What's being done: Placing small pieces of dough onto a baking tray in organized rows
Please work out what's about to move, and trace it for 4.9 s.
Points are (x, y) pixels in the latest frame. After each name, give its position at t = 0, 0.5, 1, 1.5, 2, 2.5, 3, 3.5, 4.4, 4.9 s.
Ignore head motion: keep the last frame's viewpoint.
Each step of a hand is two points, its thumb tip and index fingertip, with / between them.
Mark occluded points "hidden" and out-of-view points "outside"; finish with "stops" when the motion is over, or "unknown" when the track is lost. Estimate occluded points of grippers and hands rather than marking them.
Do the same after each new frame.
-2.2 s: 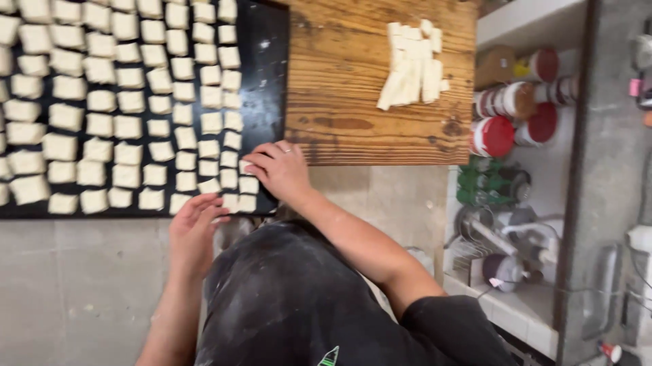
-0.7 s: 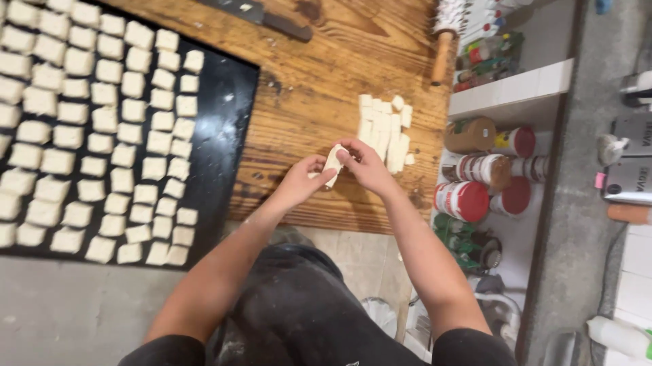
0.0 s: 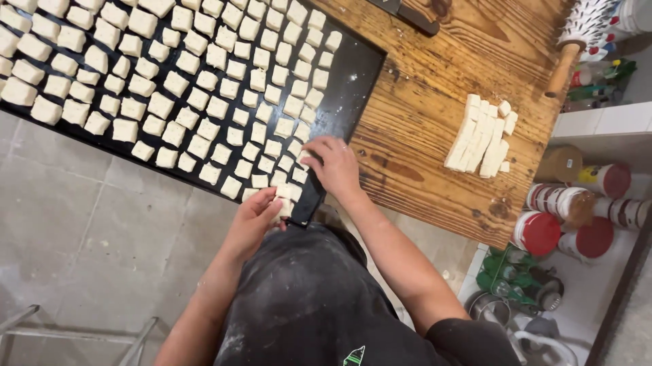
short dough strip: (286, 198) (286, 185) (285, 180) (301, 151) (330, 107) (331, 111) (331, 111) hidden hidden hidden
long scored dough strip: (463, 138) (463, 138) (463, 138) (463, 138) (463, 138) (463, 138) (483, 128) (388, 149) (295, 118) (302, 104)
left hand: (281, 204)/(285, 191) (286, 189)/(286, 174) (287, 181)/(276, 162) (305, 153)/(295, 139) (311, 152)/(306, 138) (434, 153)/(435, 134) (466, 157)/(473, 137) (404, 137)/(405, 130) (296, 97)/(297, 89) (310, 86)/(309, 74)
right hand: (300, 159)/(302, 148) (307, 144)/(314, 139) (312, 138)/(313, 125) (317, 123)/(332, 117) (326, 107)/(333, 98) (470, 112)/(481, 89) (484, 127)/(497, 109) (430, 116)/(428, 108) (336, 75)/(335, 69) (337, 71)/(345, 58)

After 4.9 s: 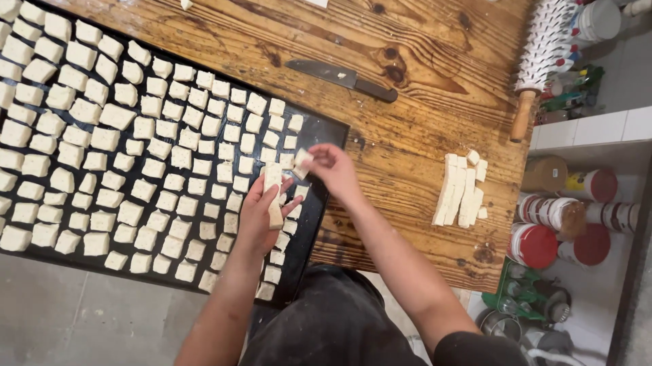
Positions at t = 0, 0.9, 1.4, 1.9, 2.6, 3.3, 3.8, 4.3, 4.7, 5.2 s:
long scored dough strip: (273, 195) (282, 196) (290, 198) (280, 228) (254, 310) (265, 307) (275, 306) (290, 260) (296, 259) (296, 259)
left hand: (277, 186)/(275, 170) (285, 193)/(283, 177) (295, 191)/(288, 178) (282, 236)/(276, 218) (255, 322)/(248, 302) (262, 320)/(257, 301) (276, 317)/(267, 303) (271, 298)/(273, 281) (255, 294)/(258, 278) (442, 224)/(442, 224)
right hand: (302, 164)/(309, 149) (298, 138)/(301, 129) (310, 135)/(317, 120) (313, 136)/(317, 133) (280, 303)/(279, 293) (277, 303)/(279, 292) (272, 291)/(278, 281) (285, 266)/(286, 258) (346, 242)/(354, 225) (457, 183)/(461, 164)

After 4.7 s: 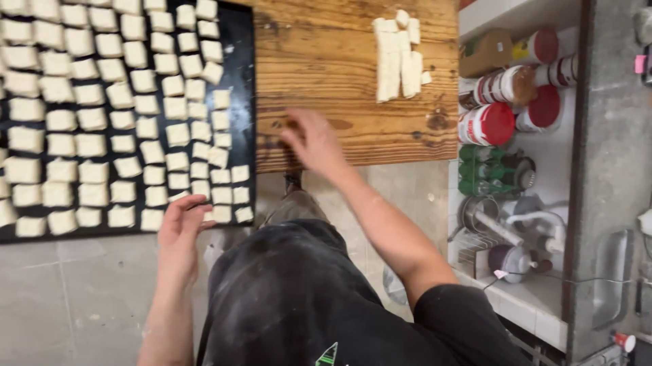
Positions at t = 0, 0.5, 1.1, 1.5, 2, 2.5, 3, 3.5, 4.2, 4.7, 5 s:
long pale dough strip: (384, 64) (384, 64) (392, 69) (303, 98) (183, 192) (215, 176) (211, 170) (224, 157) (234, 148) (235, 135) (233, 123)
left hand: (200, 212)/(199, 198) (378, 87)/(379, 91) (396, 94)/(387, 62) (323, 90)/(306, 75) (204, 185)/(180, 171) (207, 162)/(215, 149) (213, 167)/(207, 149) (223, 157)/(222, 145) (236, 141)/(230, 132) (231, 136)/(225, 123) (229, 128)/(222, 112)
right hand: (281, 132)/(285, 113) (385, 43)/(384, 20) (400, 47)/(403, 22) (337, 60)/(333, 54) (241, 140)/(240, 127) (228, 165)/(226, 147) (230, 140)/(226, 123) (223, 131)/(216, 116) (227, 128)/(223, 118) (226, 93)/(228, 85) (223, 92)/(224, 83)

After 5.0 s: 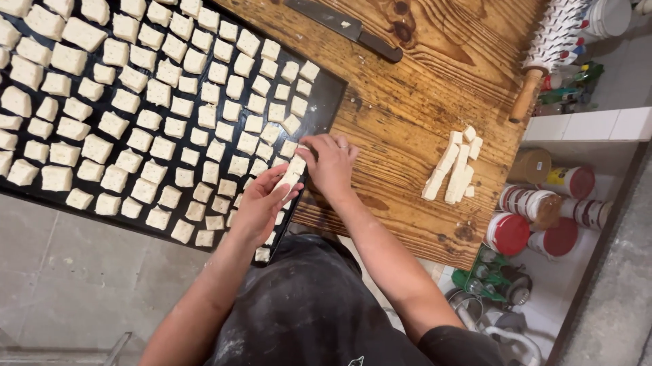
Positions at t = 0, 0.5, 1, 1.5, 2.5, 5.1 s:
long pale dough strip: (291, 176) (292, 172) (299, 151) (305, 126) hidden hidden
left hand: (289, 186)/(288, 167) (292, 177)/(288, 161) (295, 154)/(291, 140) (303, 130)/(295, 123) (299, 183)/(301, 176) (534, 269)/(534, 255)
right hand: (296, 151)/(300, 143) (307, 129)/(307, 126) (298, 146)/(299, 135) (312, 119)/(312, 111) (461, 135)/(471, 130) unknown

